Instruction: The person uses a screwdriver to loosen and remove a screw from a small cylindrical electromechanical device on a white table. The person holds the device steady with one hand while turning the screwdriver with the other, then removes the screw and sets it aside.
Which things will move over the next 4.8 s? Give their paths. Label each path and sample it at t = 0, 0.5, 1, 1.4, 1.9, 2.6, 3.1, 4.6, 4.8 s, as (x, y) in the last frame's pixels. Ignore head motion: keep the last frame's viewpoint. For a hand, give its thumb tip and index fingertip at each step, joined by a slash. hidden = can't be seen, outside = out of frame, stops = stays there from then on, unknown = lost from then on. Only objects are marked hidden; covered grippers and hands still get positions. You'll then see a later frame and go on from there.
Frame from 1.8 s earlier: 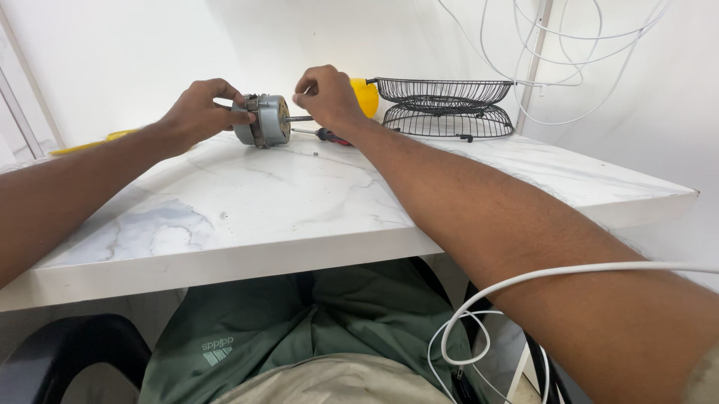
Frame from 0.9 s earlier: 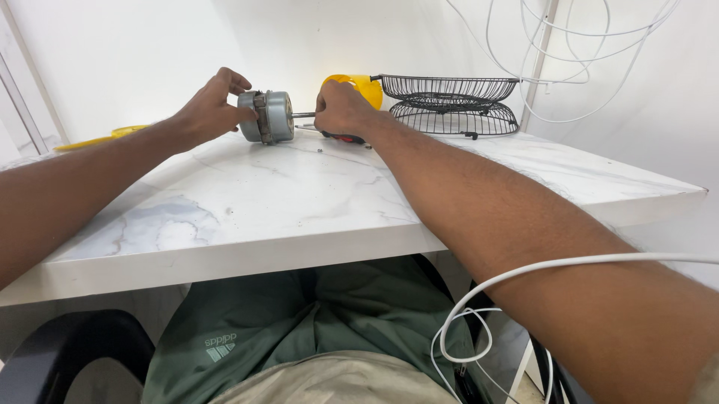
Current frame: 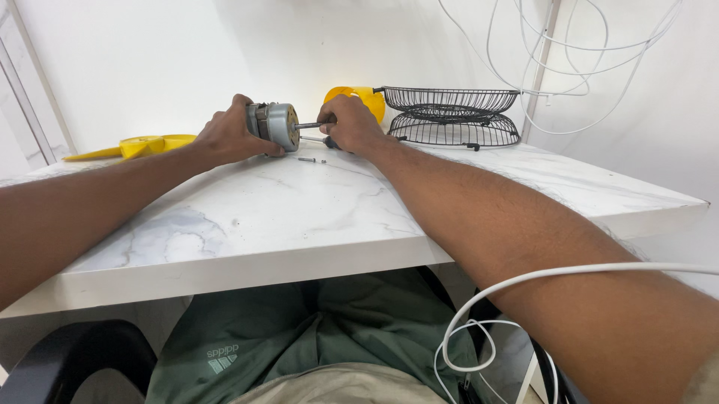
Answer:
gray cylindrical fan motor: (273, 126) (267, 129) (264, 139) (264, 134) (268, 133) (257, 129) (278, 131) (258, 133) (258, 135)
red and black screwdriver: (331, 143) (331, 143) (331, 143) (332, 145) (338, 128) (335, 125) stops
left hand: (279, 157)/(248, 109) (277, 140)/(243, 109) (267, 116)/(243, 118) (263, 169)/(259, 112) (270, 162)/(253, 110) (261, 125)/(247, 118) (272, 117)/(270, 106) (261, 132)/(238, 104) (244, 117)/(241, 115)
right hand: (322, 131)/(322, 124) (321, 128)/(319, 125) (335, 125)/(329, 126) (335, 150)/(344, 140) (338, 128)/(356, 120) (331, 122)/(352, 123) (342, 112)/(344, 121) (346, 103)/(346, 114) (351, 107)/(352, 119)

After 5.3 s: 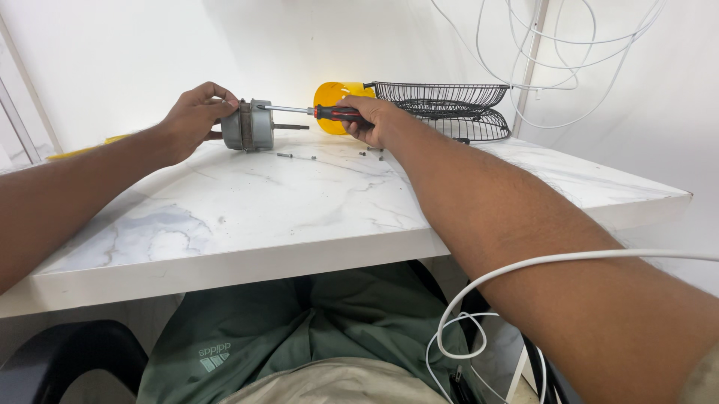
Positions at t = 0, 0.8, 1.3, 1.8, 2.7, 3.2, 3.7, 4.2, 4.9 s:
right hand: (339, 99)/(343, 111) (340, 102)/(345, 114) (342, 103)/(348, 114) (341, 101)/(345, 113) (358, 99)/(352, 115) (353, 98)/(349, 112) (356, 98)/(351, 100) (361, 88)/(356, 99) (354, 87)/(359, 96)

